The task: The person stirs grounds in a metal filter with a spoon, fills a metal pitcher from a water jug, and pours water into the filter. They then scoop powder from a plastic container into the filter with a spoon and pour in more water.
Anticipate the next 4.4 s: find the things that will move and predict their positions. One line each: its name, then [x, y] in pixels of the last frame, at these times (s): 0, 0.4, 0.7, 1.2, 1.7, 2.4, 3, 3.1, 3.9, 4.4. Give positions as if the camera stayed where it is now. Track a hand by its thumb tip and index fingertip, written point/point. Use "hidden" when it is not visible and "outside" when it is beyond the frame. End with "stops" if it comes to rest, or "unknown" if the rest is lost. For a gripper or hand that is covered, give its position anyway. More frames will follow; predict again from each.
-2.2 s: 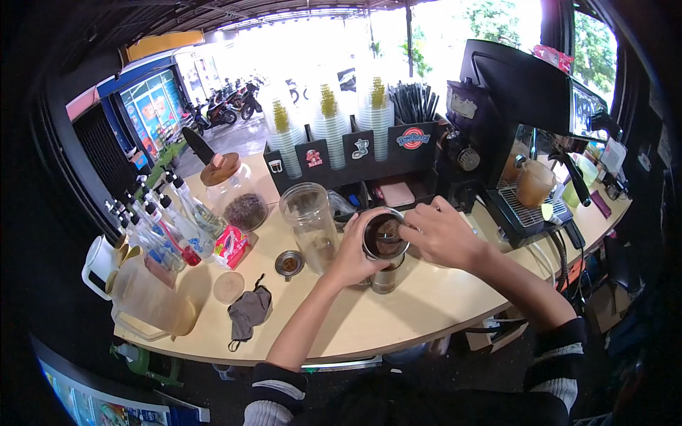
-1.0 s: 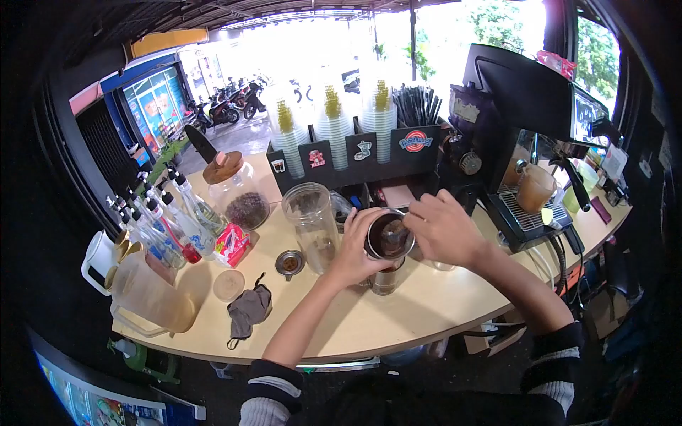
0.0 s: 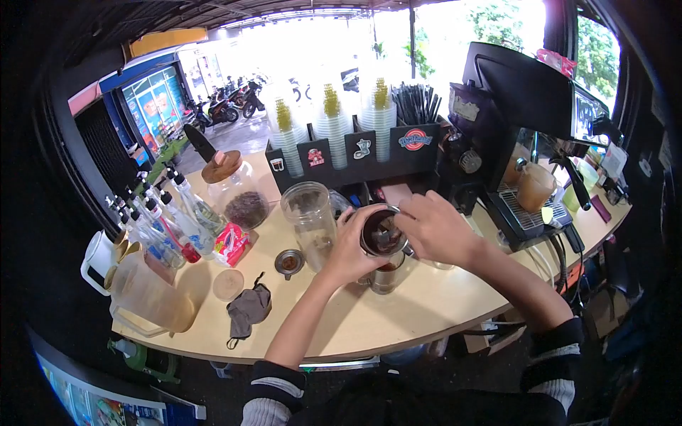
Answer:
long metal spoon: [396, 226] [397, 230] [398, 228] [396, 225] [402, 226] [397, 229] [398, 230] [402, 229] [412, 224] [411, 228]
left hand: [390, 259]/[383, 209] [390, 262]/[386, 210] [391, 259]/[382, 210] [381, 262]/[387, 208] [390, 253]/[375, 209] [402, 244]/[373, 205] stops
right hand: [409, 230]/[406, 227] [416, 237]/[405, 228] [419, 238]/[406, 228] [414, 228]/[409, 223] [425, 240]/[414, 228] [413, 242]/[408, 234] [415, 245]/[404, 232] [416, 241]/[407, 230] [425, 236]/[410, 225] [429, 241]/[415, 230]

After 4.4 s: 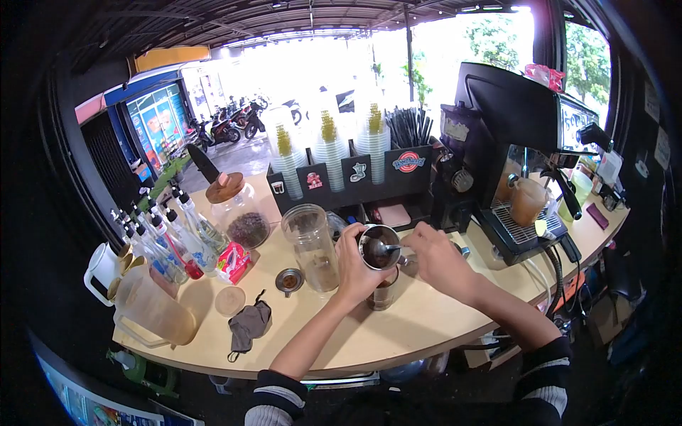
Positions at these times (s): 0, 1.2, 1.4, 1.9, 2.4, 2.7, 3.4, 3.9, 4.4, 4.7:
left hand: [393, 263]/[365, 227] [389, 273]/[376, 226] [390, 275]/[377, 228] [382, 279]/[380, 230] [387, 270]/[365, 232] [390, 259]/[358, 230] [392, 263]/[362, 232] [390, 271]/[374, 225] [379, 279]/[375, 229] [378, 280]/[374, 231]

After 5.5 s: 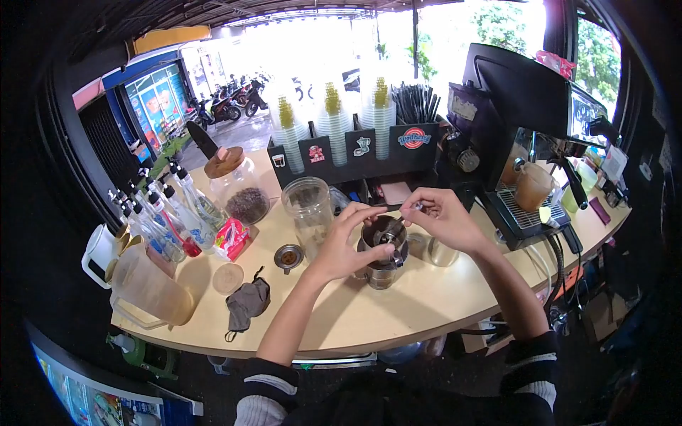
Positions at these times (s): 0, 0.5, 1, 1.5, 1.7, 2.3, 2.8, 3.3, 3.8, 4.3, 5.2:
long metal spoon: [403, 222] [369, 220] [356, 223] [351, 225] [357, 226] [360, 231] hidden hidden hidden hidden hidden
small steel pitcher: [442, 251] [442, 251] [464, 222] [444, 171] [421, 178] [499, 218] [67, 371] [109, 352] [118, 344] [124, 326] [135, 321]
large translucent plastic water jug: [151, 286] [151, 286] [151, 286] [151, 286] [151, 286] [151, 286] [151, 286] [152, 286] [159, 282] [161, 280] [168, 280]
left hand: [391, 249]/[383, 208] [371, 221]/[365, 218] [348, 218]/[349, 219] [341, 223]/[343, 220] [354, 223]/[354, 221] [357, 235]/[340, 212] [230, 310]/[212, 285] [121, 292]/[124, 280] [114, 274]/[129, 262] [117, 266]/[133, 255] [130, 258]/[146, 246]
right hand: [405, 214]/[403, 213] [468, 229]/[471, 219] [474, 233]/[475, 233] [465, 207]/[474, 203] [462, 202]/[470, 198] [487, 213]/[485, 216] [363, 293]/[366, 288] [227, 306]/[231, 308] [219, 303]/[223, 307] [206, 288]/[213, 288] [226, 281]/[232, 284]

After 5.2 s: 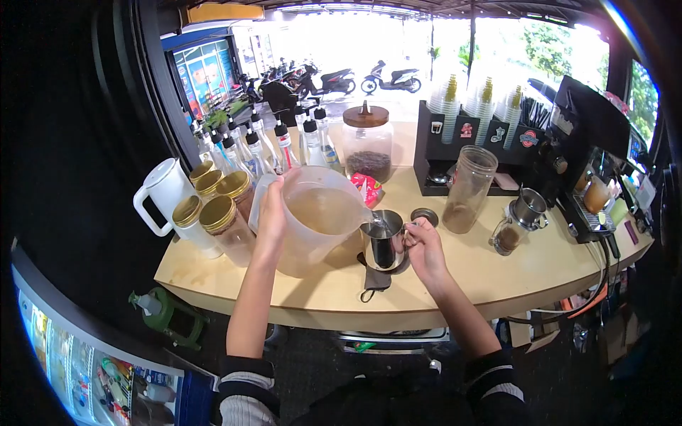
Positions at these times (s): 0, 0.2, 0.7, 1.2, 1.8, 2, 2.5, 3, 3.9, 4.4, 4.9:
small steel pitcher: [384, 241] [390, 242] [397, 249] [396, 250] [397, 251] [397, 252] [396, 251] [368, 235] [469, 248] [567, 243] [570, 201]
large translucent plastic water jug: [311, 220] [313, 220] [322, 221] [323, 222] [326, 223] [326, 223] [321, 223] [286, 224] [282, 228] stops
left hand: [276, 179]/[296, 171] [281, 176]/[300, 169] [294, 175]/[311, 170] [294, 176]/[312, 170] [298, 178]/[315, 170] [300, 178]/[317, 172] [290, 181]/[308, 171] [234, 197]/[254, 180] [347, 261]/[313, 242] [515, 211]/[509, 196] [525, 179]/[522, 182]
right hand: [409, 224]/[417, 228] [414, 226]/[423, 231] [421, 237]/[426, 240] [418, 241]/[426, 242] [420, 240]/[426, 242] [420, 241]/[426, 243] [419, 240]/[426, 241] [396, 219]/[404, 225] [497, 236]/[497, 238] [582, 235]/[585, 235] [583, 191]/[586, 192]

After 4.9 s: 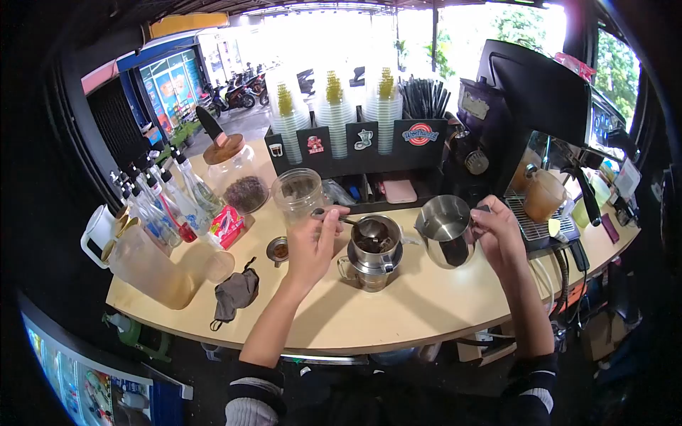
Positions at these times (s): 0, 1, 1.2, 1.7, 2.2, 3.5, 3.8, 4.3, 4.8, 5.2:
long metal spoon: [348, 222] [341, 215] [339, 215] [340, 214] [336, 214] [293, 220] [297, 219] [308, 222] [320, 226] [337, 232]
small steel pitcher: [447, 231] [408, 193] [408, 191] [412, 193] [414, 193] [401, 189] [415, 189] [428, 198] [434, 209] [443, 254]
left hand: [336, 212]/[344, 212] [327, 207]/[337, 207] [326, 206]/[336, 207] [325, 207]/[335, 206] [323, 207]/[331, 206] [278, 214]/[289, 212] [280, 214]/[292, 212] [291, 215]/[305, 214] [304, 220]/[315, 218] [326, 233]/[331, 225]
right hand: [474, 213]/[483, 212] [424, 179]/[439, 174] [425, 178]/[440, 173] [429, 181]/[443, 175] [431, 179]/[444, 173] [420, 174]/[433, 168] [434, 173]/[448, 168] [448, 184]/[462, 176] [459, 190]/[472, 186] [466, 240]/[475, 239]

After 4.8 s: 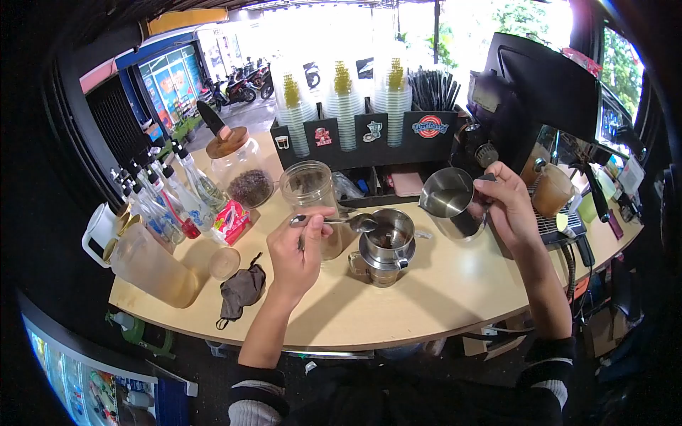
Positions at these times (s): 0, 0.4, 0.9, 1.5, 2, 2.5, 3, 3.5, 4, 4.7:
long metal spoon: [335, 222] [353, 227] [369, 235] [400, 242] [412, 245] [411, 250] [410, 247] [417, 241] [419, 241] [414, 228]
small steel pitcher: [453, 203] [457, 249] [453, 260] [458, 271] [467, 290] stops
left hand: [317, 215]/[328, 213] [341, 228]/[346, 220] [359, 239]/[365, 229] [391, 262]/[387, 245] [398, 263]/[383, 212] [398, 256]/[377, 202] [396, 257]/[378, 206] [389, 257]/[382, 207] stops
right hand: [476, 184]/[488, 180] [478, 234]/[487, 233] [473, 253]/[480, 260] [414, 255]/[411, 233] [415, 249]/[415, 239] [420, 257]/[417, 247] [424, 251]/[417, 246] [429, 245]/[419, 239] [428, 244]/[419, 241] [418, 222]/[416, 222]

